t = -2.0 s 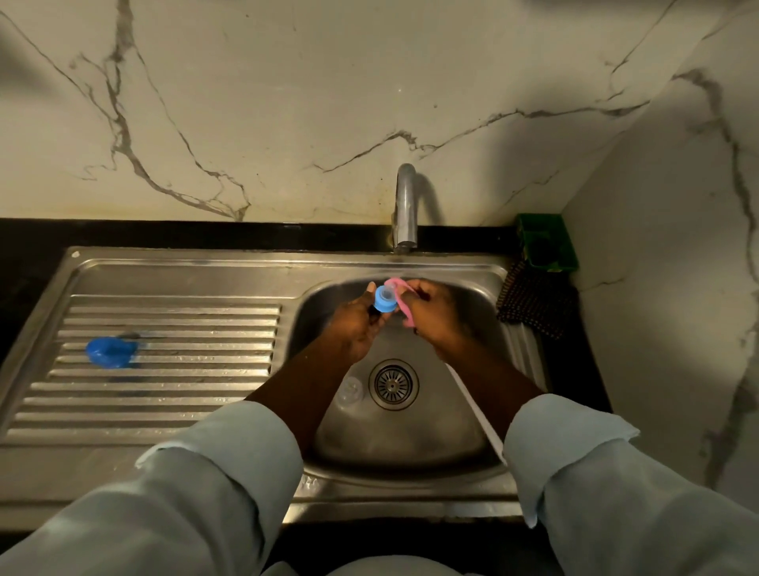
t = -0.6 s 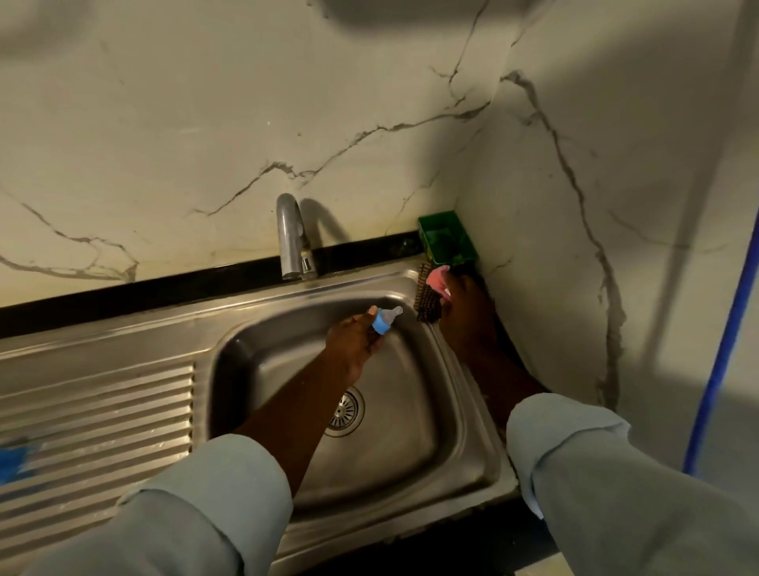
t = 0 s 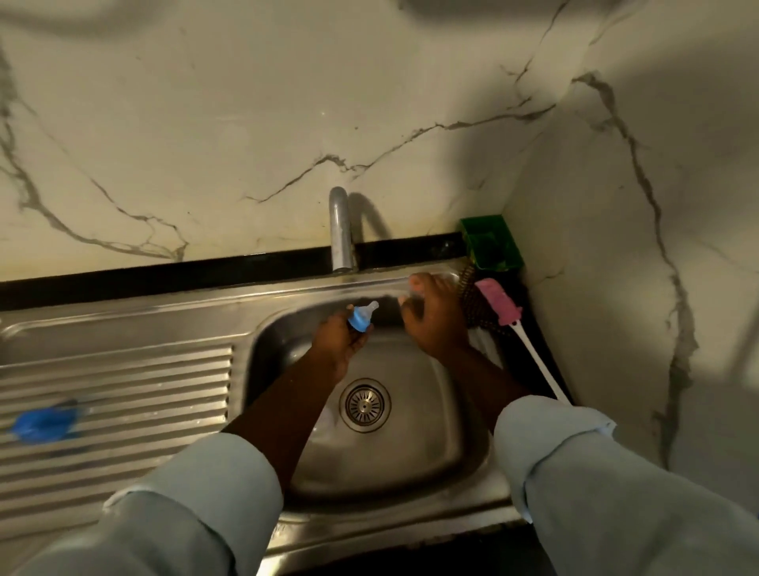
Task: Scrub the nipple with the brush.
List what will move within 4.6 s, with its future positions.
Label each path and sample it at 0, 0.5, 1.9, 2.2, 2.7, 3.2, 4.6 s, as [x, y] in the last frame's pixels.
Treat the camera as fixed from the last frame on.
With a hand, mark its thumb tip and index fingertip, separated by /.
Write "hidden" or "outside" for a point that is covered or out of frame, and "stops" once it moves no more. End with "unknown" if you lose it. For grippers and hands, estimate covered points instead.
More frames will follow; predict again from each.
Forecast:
baby bottle nipple with blue ring: [362, 316] [319, 312] [362, 326] [344, 318] [352, 325] [346, 323] [338, 309]
left hand: [354, 309]/[363, 312] [306, 302]/[316, 307] [350, 314]/[361, 321] [335, 308]/[348, 322] [347, 312]/[353, 325] [342, 323]/[349, 320] [327, 311]/[341, 321]
right hand: [406, 297]/[412, 282] [351, 264]/[346, 266] [363, 305]/[349, 330] [346, 302]/[341, 320] [351, 305]/[342, 337] [346, 316]/[337, 327] [332, 316]/[339, 315]

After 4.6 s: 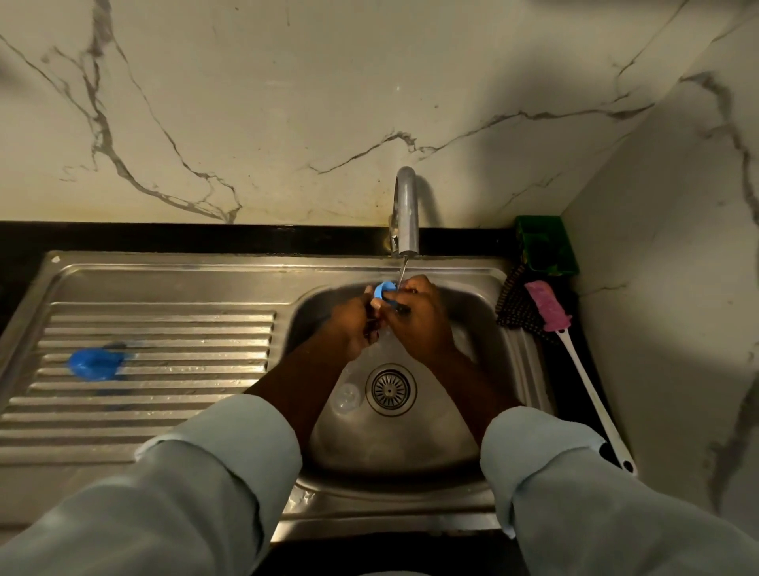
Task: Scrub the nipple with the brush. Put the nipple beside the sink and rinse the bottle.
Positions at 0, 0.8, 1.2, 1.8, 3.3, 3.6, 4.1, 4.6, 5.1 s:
baby bottle nipple with blue ring: [384, 292] [399, 294] [395, 302] [393, 308] [400, 297] [388, 303] [418, 345] [364, 324] [310, 335]
left hand: [373, 292]/[385, 304] [396, 295]/[405, 307] [380, 303]/[387, 314] [371, 301]/[381, 315] [372, 221]/[397, 242] [383, 218]/[404, 244] [369, 315]/[369, 330] [327, 314]/[326, 330] [250, 338]/[243, 358]
right hand: [380, 298]/[385, 298] [390, 307]/[398, 295] [384, 313]/[393, 293] [386, 310]/[381, 317] [385, 311]/[392, 294] [374, 317]/[378, 297] [415, 334]/[401, 353] [356, 336]/[367, 297] [292, 345]/[319, 320]

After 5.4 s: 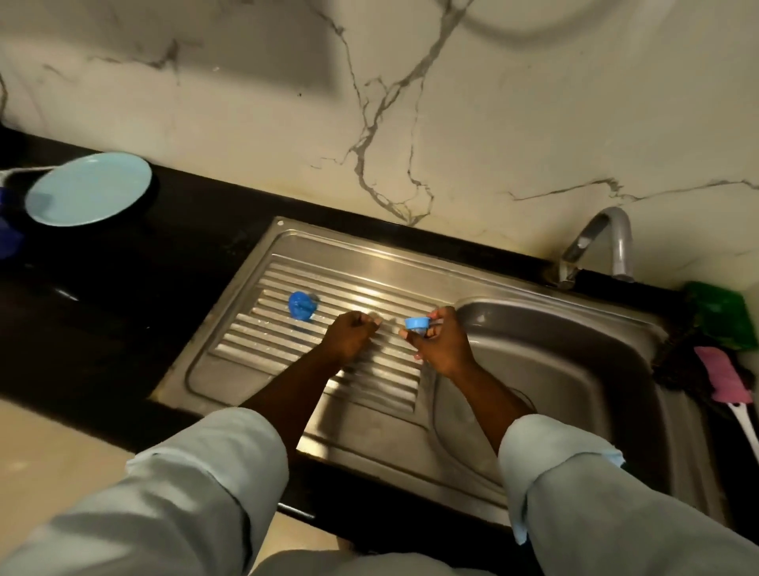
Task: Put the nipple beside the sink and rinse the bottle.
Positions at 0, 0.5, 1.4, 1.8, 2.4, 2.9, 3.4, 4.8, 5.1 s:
baby bottle nipple with blue ring: [416, 323] [335, 308] [333, 318] stops
small clear baby bottle: [479, 402] [479, 402] [479, 402] [479, 402] [497, 402] [558, 363] [561, 326] [570, 330] [562, 328]
left hand: [384, 323]/[373, 336] [307, 319]/[301, 331] [379, 329]/[363, 354] [452, 336]/[429, 357] [476, 355]/[466, 359] [566, 297]/[551, 288] [575, 278]/[570, 266] [598, 340]/[579, 328] [579, 324]/[577, 318]
right hand: [404, 335]/[428, 321] [332, 324]/[341, 306] [413, 342]/[416, 332] [482, 380]/[496, 369] [486, 408]/[493, 392] [555, 362]/[565, 353] [563, 331]/[573, 316] [572, 339]/[552, 336] [575, 323]/[556, 333]

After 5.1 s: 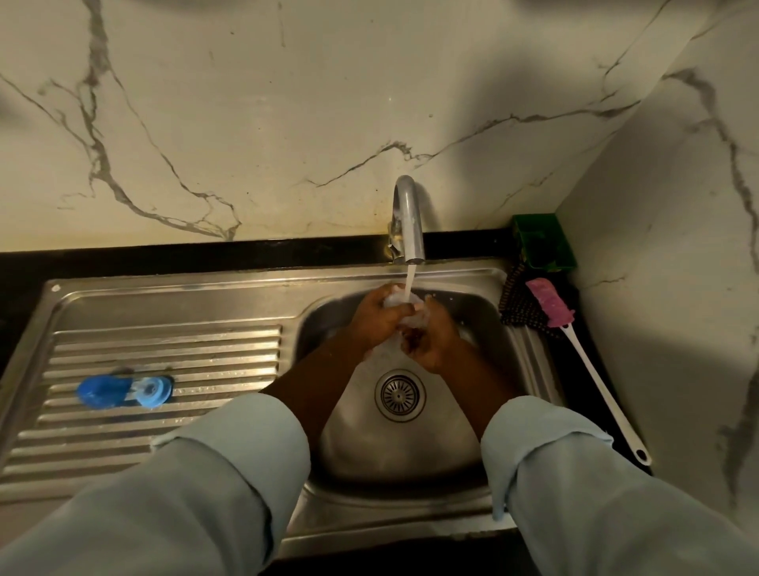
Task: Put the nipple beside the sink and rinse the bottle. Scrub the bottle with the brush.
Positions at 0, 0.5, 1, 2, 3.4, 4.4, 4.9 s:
small clear baby bottle: [406, 309] [398, 306] [401, 312] [403, 312] [407, 338] [436, 333] [466, 308]
left hand: [414, 303]/[413, 296] [383, 305]/[398, 315] [373, 260]/[384, 267] [363, 232]/[395, 247] [389, 267]/[388, 271] [429, 354]/[430, 325] [457, 289]/[464, 305]
right hand: [418, 298]/[404, 313] [383, 315]/[395, 295] [387, 326]/[399, 302] [389, 325]/[403, 301] [391, 348]/[405, 327] [440, 320]/[418, 348] [517, 320]/[514, 321]

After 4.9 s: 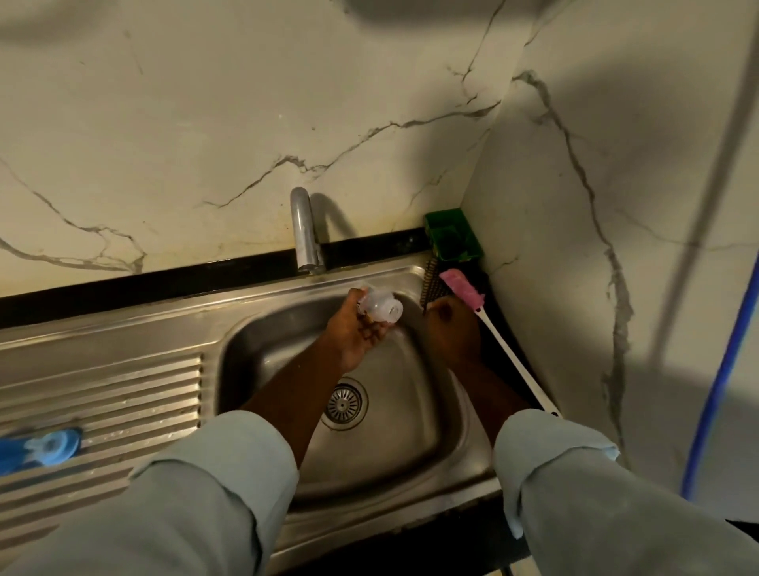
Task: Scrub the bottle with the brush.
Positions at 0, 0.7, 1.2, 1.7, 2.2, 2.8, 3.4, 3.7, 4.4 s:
pink sponge brush with white handle: [474, 302] [445, 298] [379, 313] [350, 334] [334, 347] [337, 343] [320, 338] [324, 343] [313, 341]
small clear baby bottle: [379, 306] [369, 308] [320, 318] [312, 334] [307, 338] [298, 342] [306, 332] [307, 345] [299, 334]
left hand: [369, 290]/[381, 304] [358, 292]/[377, 315] [308, 303]/[330, 327] [299, 314]/[312, 337] [308, 320]/[295, 327] [296, 316]/[300, 331] [306, 309]/[300, 313] [295, 325]/[300, 333] [257, 298]/[287, 314]
right hand: [431, 311]/[430, 312] [442, 309]/[447, 280] [366, 314]/[366, 290] [344, 338]/[332, 321] [331, 345]/[340, 350] [342, 345]/[332, 317] [327, 342]/[336, 330] [343, 340]/[335, 335] [333, 345]/[339, 361]

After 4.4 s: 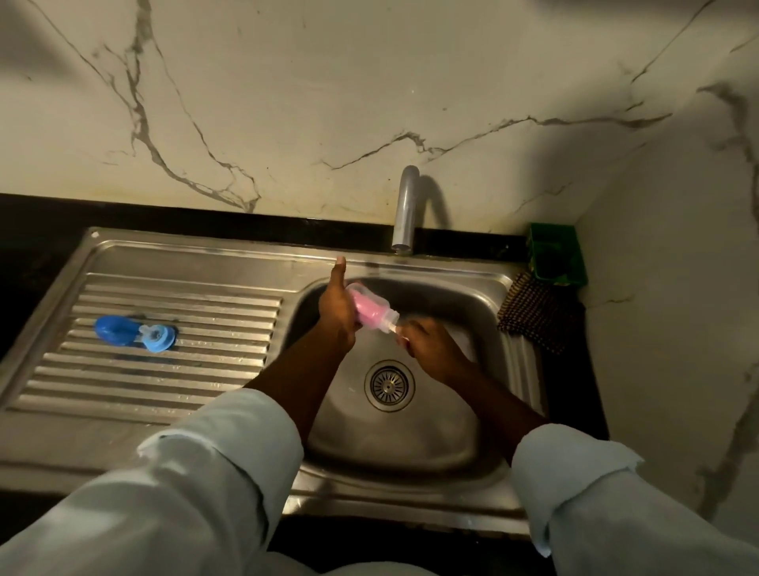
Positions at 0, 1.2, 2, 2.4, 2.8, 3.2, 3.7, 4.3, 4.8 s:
pink sponge brush with white handle: [383, 319] [389, 312] [378, 310] [380, 298] [376, 311] [385, 314] [381, 303] [375, 308] [379, 310]
small clear baby bottle: [371, 308] [377, 299] [369, 298] [373, 286] [367, 299] [377, 303] [369, 290] [366, 293] [376, 296]
left hand: [343, 263]/[365, 286] [356, 255]/[380, 279] [345, 257]/[375, 276] [304, 284]/[346, 280] [339, 254]/[368, 280] [341, 261]/[368, 284] [332, 266]/[365, 277] [341, 252]/[373, 276] [372, 249]/[384, 273]
right hand: [400, 329]/[401, 346] [403, 319]/[408, 322] [390, 314]/[391, 328] [396, 310]/[395, 326] [387, 316]/[390, 330] [397, 324]/[400, 315] [398, 312]/[399, 326] [393, 320]/[392, 336] [393, 323]/[392, 337]

